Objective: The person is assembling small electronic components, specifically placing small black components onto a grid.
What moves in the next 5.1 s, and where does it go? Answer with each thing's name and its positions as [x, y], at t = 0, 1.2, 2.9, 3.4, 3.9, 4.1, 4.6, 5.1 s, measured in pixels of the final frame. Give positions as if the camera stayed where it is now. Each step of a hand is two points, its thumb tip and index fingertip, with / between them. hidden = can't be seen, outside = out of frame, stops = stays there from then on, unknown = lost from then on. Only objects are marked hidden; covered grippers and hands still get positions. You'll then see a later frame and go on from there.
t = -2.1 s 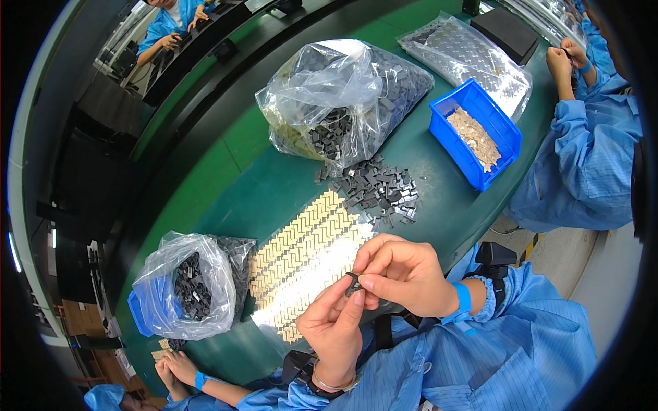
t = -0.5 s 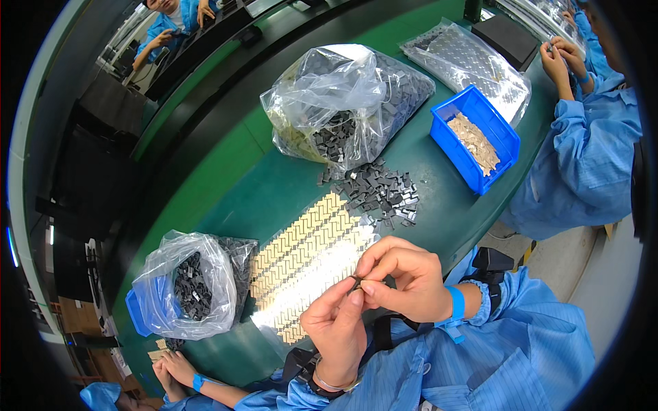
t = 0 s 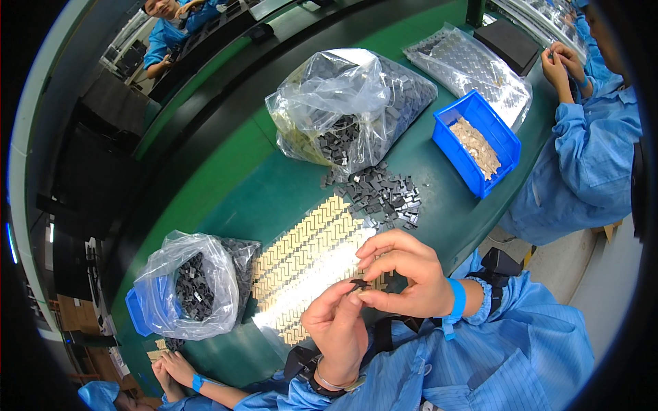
small black plastic component: [359, 285] [370, 296] hidden hidden hidden hidden hidden hidden
left hand: [351, 298]/[347, 282] [370, 303]/[366, 276] [360, 300]/[385, 296] [217, 343]/[203, 314] [187, 317]/[167, 302] [236, 335]/[221, 326] [391, 297]/[375, 264] [383, 288]/[373, 267]
right hand: [363, 293]/[370, 277] [374, 294]/[385, 296] [380, 334]/[359, 328] [476, 364]/[467, 362] [418, 277]/[403, 278] [411, 270]/[400, 262] [403, 283]/[391, 267] [397, 281]/[397, 269]

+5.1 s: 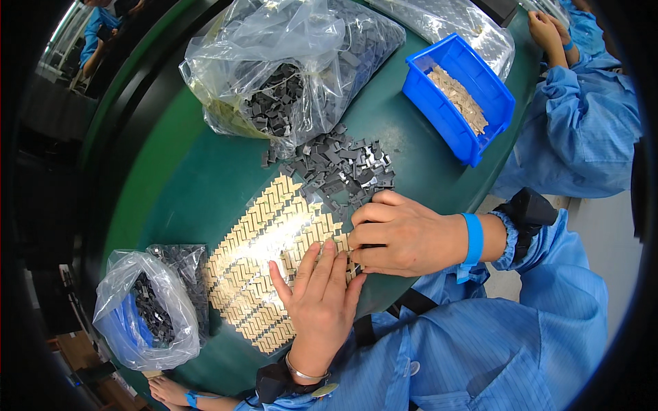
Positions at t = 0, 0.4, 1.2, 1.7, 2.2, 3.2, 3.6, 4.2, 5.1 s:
small adhesive strip with tan backing: hidden [351, 265] [343, 313] [351, 314] [350, 313] [344, 308] [346, 312] [347, 307] [333, 325]
left hand: [359, 278]/[343, 256] [360, 277]/[341, 256] [354, 328]/[353, 308] [355, 319]/[355, 306] [356, 319]/[356, 310] [343, 315]/[335, 302] [350, 318]/[341, 308] [348, 316]/[345, 300] [341, 323]/[334, 320]
right hand: [375, 271]/[373, 259] [374, 266]/[371, 256] [370, 326]/[355, 315] [366, 318]/[363, 308] [374, 280]/[370, 276] [357, 316]/[346, 306] [359, 315]/[346, 307] [360, 313]/[346, 302] [489, 88]/[489, 85]

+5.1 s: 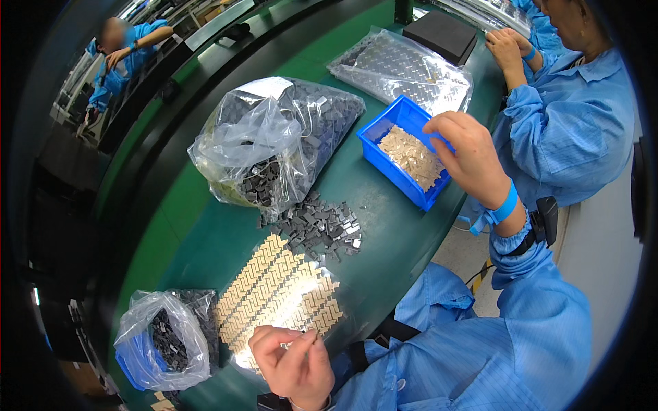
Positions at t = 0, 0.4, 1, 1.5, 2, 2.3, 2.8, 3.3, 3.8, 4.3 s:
small black plastic component: hidden hidden hidden hidden [348, 304] [346, 305] [333, 302] stops
small adhesive strip with tan backing: [315, 337] [360, 329] [364, 291] [370, 238] [336, 277] [335, 286] [336, 289] [331, 292] stops
left hand: [322, 337]/[314, 332] [353, 340]/[359, 336] [351, 300]/[337, 291] [346, 258]/[336, 254] [340, 315]/[341, 301] [339, 314]/[340, 290] [332, 313]/[321, 290] stops
right hand: [435, 137]/[435, 135] [365, 306]/[362, 301] [373, 287]/[377, 280] [380, 238]/[382, 235] [363, 301]/[347, 272] [356, 303]/[343, 282] [346, 301]/[341, 289] [343, 299]/[341, 296] [344, 299]/[344, 294] [342, 298]/[348, 293]

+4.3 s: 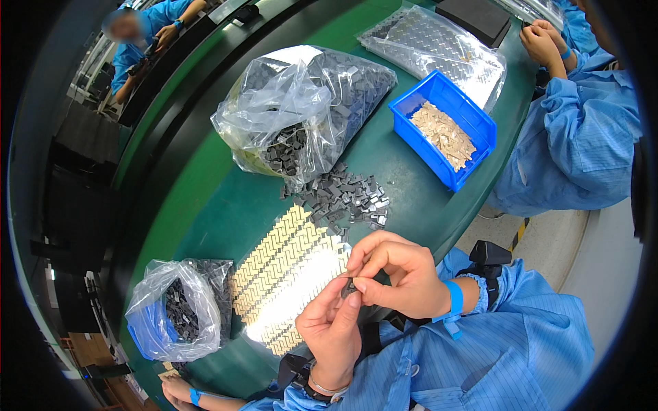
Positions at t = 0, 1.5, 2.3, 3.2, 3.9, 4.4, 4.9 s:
small black plastic component: [350, 289] [349, 287] [350, 288] [345, 292] [358, 298] [357, 301] [347, 283]
left hand: [351, 296]/[337, 273] [346, 298]/[344, 278] [342, 299]/[342, 280] [347, 295]/[334, 282] [355, 311]/[350, 284] [363, 307]/[351, 283] [341, 300]/[347, 287]
right hand: [358, 284]/[365, 280] [356, 287]/[368, 284] [356, 287]/[367, 286] [358, 296]/[357, 279] [369, 295]/[368, 300] [359, 299]/[376, 301] [349, 294]/[357, 283]

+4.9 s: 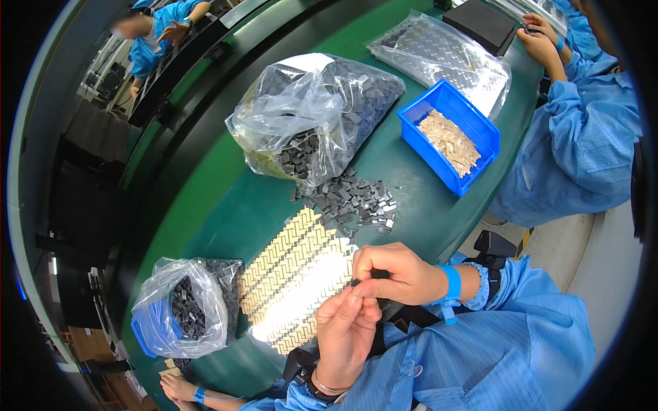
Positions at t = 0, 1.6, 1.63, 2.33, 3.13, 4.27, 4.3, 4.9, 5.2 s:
small adhesive strip with tan backing: hidden hidden hidden [354, 299] [366, 337] [370, 319] [371, 319] [354, 305] [355, 307]
left hand: [349, 299]/[355, 286] [356, 315]/[343, 294] [358, 314]/[345, 293] [359, 306]/[350, 291] [358, 344]/[374, 341] [370, 324]/[368, 313] [370, 324]/[368, 313] [354, 313]/[359, 306] [357, 314]/[357, 305]
right hand: [356, 292]/[365, 283] [376, 304]/[373, 294] [376, 303]/[374, 293] [370, 292]/[370, 289] [387, 334]/[372, 336] [375, 315]/[379, 311] [376, 315]/[380, 312] [373, 304]/[365, 304] [369, 309]/[365, 306]

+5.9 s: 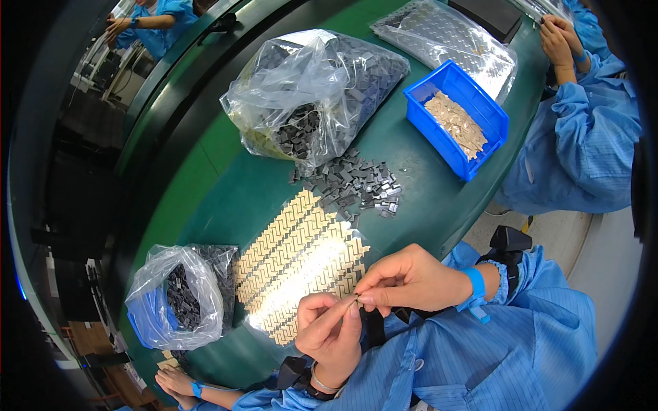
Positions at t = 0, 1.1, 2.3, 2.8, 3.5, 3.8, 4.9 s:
small adhesive strip with tan backing: [357, 298] [383, 289] [387, 291] [388, 295] [383, 296] [386, 297] [410, 289]
tan backing paper scrap: hidden [412, 192] [405, 198] [401, 202] [397, 208] [399, 207] hidden
left hand: [356, 305]/[348, 295] [372, 302]/[384, 296] [380, 307]/[391, 300] [383, 311]/[394, 305] [373, 315]/[386, 310] [375, 314]/[388, 308] [397, 302]/[411, 296]
right hand: [365, 300]/[355, 299] [423, 241]/[420, 234] [417, 216]/[416, 199] [408, 207]/[414, 203] [412, 213]/[415, 209] [409, 213]/[405, 203] [447, 257]/[440, 244]

